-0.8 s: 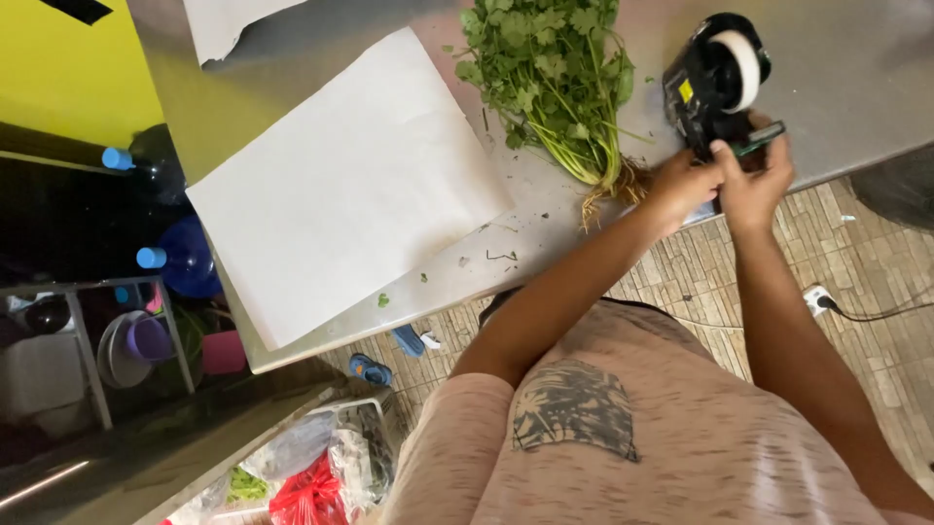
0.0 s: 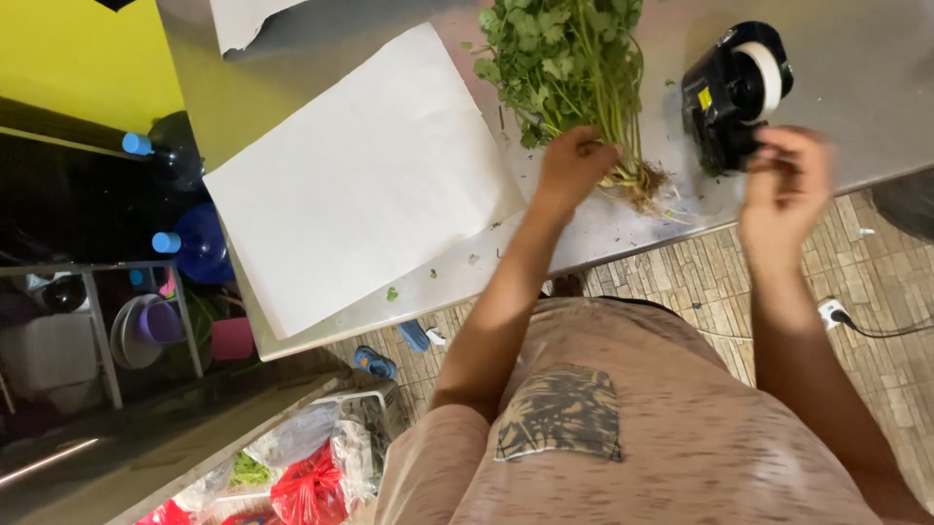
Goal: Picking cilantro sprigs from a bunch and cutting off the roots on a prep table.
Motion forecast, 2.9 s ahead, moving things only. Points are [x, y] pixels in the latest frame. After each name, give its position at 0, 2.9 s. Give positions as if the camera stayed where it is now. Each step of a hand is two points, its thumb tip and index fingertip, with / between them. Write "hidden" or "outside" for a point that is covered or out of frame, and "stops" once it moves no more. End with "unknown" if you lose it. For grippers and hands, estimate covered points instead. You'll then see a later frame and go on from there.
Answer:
cilantro bunch with pale roots: [584, 80] [576, 114]
left hand: [622, 149]/[606, 134] [477, 140]/[500, 158]

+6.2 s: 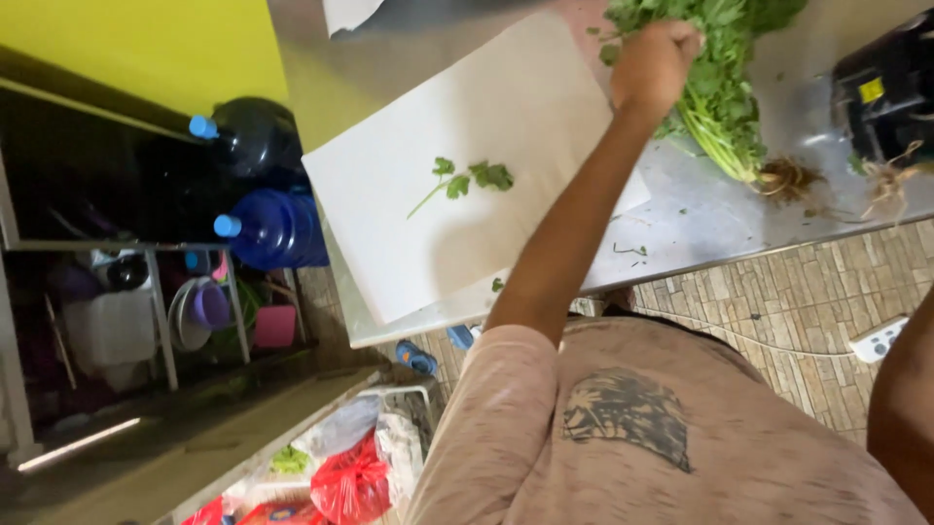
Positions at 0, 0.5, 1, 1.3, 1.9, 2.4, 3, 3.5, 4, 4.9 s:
cilantro bunch with pale roots: hidden hidden [805, 110] [825, 95] [915, 81] [911, 69] [903, 70] [853, 68] [736, 18] [727, 40]
short cilantro sprig: [686, 41] [448, 161] [445, 171] [437, 181] stops
left hand: [693, 37]/[695, 50] [425, 160]/[424, 159] [402, 176]/[418, 202] [647, 142]/[657, 130] [859, 101]/[873, 87] [873, 66]/[877, 64] outside/[853, 75] outside/[866, 21] [733, 45]/[720, 49] [683, 36]/[699, 20]

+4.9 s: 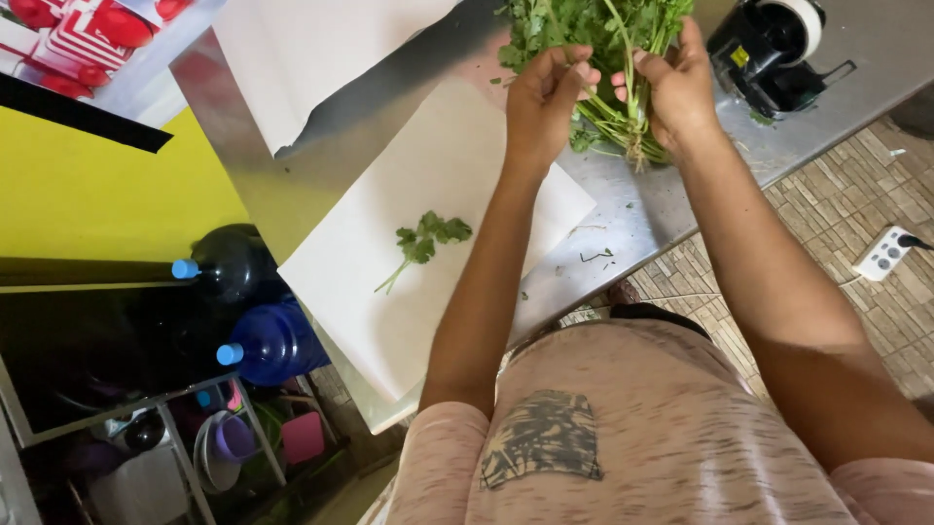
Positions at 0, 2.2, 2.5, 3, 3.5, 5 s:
cilantro bunch with pale roots: [620, 58] [594, 73] [609, 87] [602, 88] [600, 95] [605, 106]
small kitchen knife: hidden hidden [710, 154] [633, 187] [630, 188] [650, 195]
long cilantro sprig: hidden hidden hidden hidden [592, 104] [398, 129]
left hand: [581, 68]/[590, 51] [594, 128]/[590, 116] [603, 126]/[581, 123] [614, 138]/[596, 132] [614, 147]/[602, 140] [385, 150]/[382, 161]

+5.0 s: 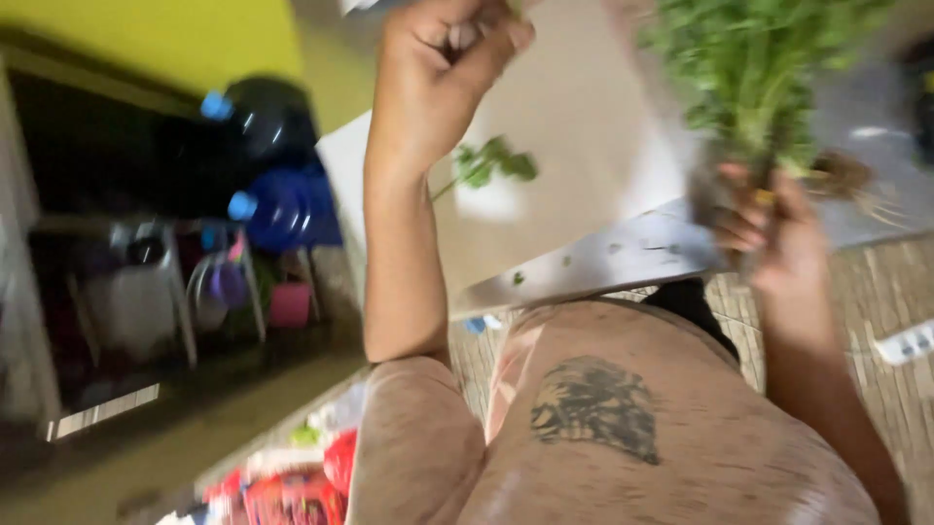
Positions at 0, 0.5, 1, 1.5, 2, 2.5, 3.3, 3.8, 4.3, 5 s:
cilantro bunch with pale roots: [759, 66] [759, 66] [759, 66] [743, 74] [739, 80] [738, 81] [727, 85] [725, 87] [728, 91] [758, 36]
small kitchen knife: [762, 197] [785, 208] [788, 220] [769, 222] [762, 213] [743, 219] [739, 200] [730, 188] [723, 182] [842, 253]
long cilantro sprig: [518, 12] [532, 142] stops
left hand: [512, 30]/[506, 43] [422, 221]/[426, 219] [597, 172]/[597, 155] [726, 141]/[723, 141] [740, 153]/[732, 134] [741, 159]/[722, 160] [715, 164]/[714, 155] [717, 162]/[713, 155] [713, 170]/[709, 167] [784, 106]/[779, 112]
right hand: [777, 172]/[730, 169] [802, 186]/[761, 179] [799, 196]/[786, 196] [778, 208]/[777, 181] [771, 195]/[761, 179] [759, 195]/[741, 180] [748, 199]/[742, 189] [743, 187]/[736, 184] [735, 180]/[730, 181] [861, 209]/[855, 200]

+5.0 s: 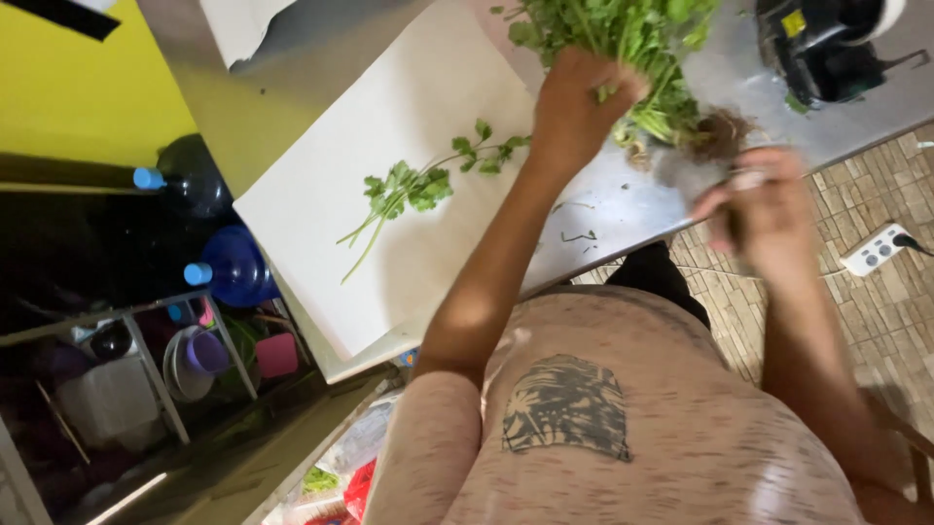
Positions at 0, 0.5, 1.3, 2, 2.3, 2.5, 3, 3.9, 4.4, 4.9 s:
cilantro bunch with pale roots: [613, 44] [613, 44] [617, 36] [652, 50] [640, 52] [637, 56] [632, 58] [639, 69] [632, 57] [628, 58]
small kitchen knife: [734, 211] outside [679, 227] [706, 160] [689, 166] [684, 172] [683, 178] [674, 186] [666, 188] [670, 181]
left hand: [642, 84]/[643, 88] [878, 116]/[892, 117] [619, 109]/[601, 109] [655, 106]/[636, 103] [656, 123]/[638, 116] [637, 127]/[635, 103] [626, 100]/[616, 103] [628, 1]/[617, 3] [633, 92]/[630, 118] [640, 139]/[634, 142]
right hand: [739, 166]/[733, 158] outside [677, 196]/[668, 157] [675, 148]/[674, 157] [664, 153]/[661, 160] [661, 157]/[658, 163] [656, 167]/[652, 173] [649, 177]/[648, 178] [644, 179]/[644, 181] [641, 174]/[648, 177]

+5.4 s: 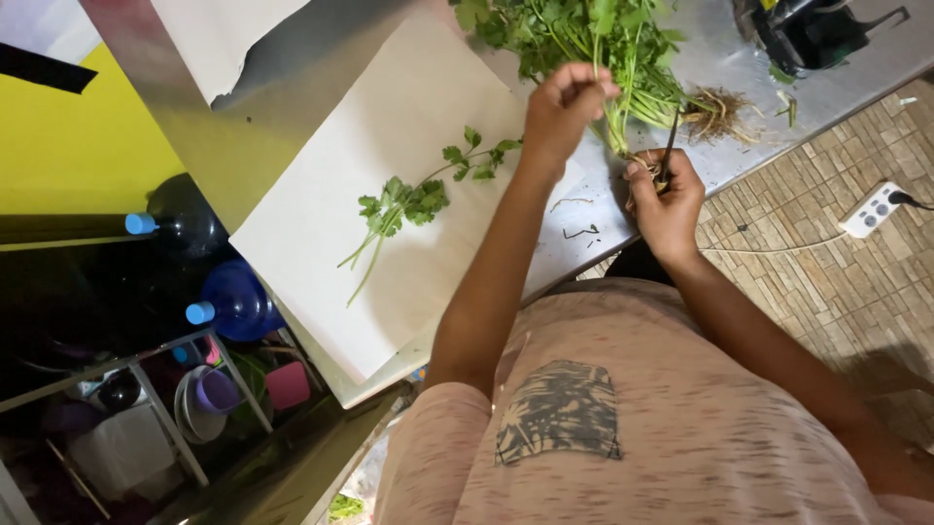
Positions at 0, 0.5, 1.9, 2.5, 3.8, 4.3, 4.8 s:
cilantro bunch with pale roots: [598, 51] [599, 60] [586, 51] [591, 46] [574, 44] [568, 28] [579, 20]
small kitchen knife: [664, 169] [666, 168] [674, 153] [670, 155] [896, 141] outside outside
left hand: [608, 89]/[608, 85] outside [599, 148]/[608, 158] [638, 137]/[644, 163] [592, 195]/[584, 196] [619, 116]/[595, 105] [650, 85]/[635, 58]
right hand: [634, 164]/[639, 168] [636, 164]/[640, 170] [648, 147]/[645, 152] [642, 144]/[639, 148] [924, 45]/outside [914, 4]/outside outside/[864, 5]

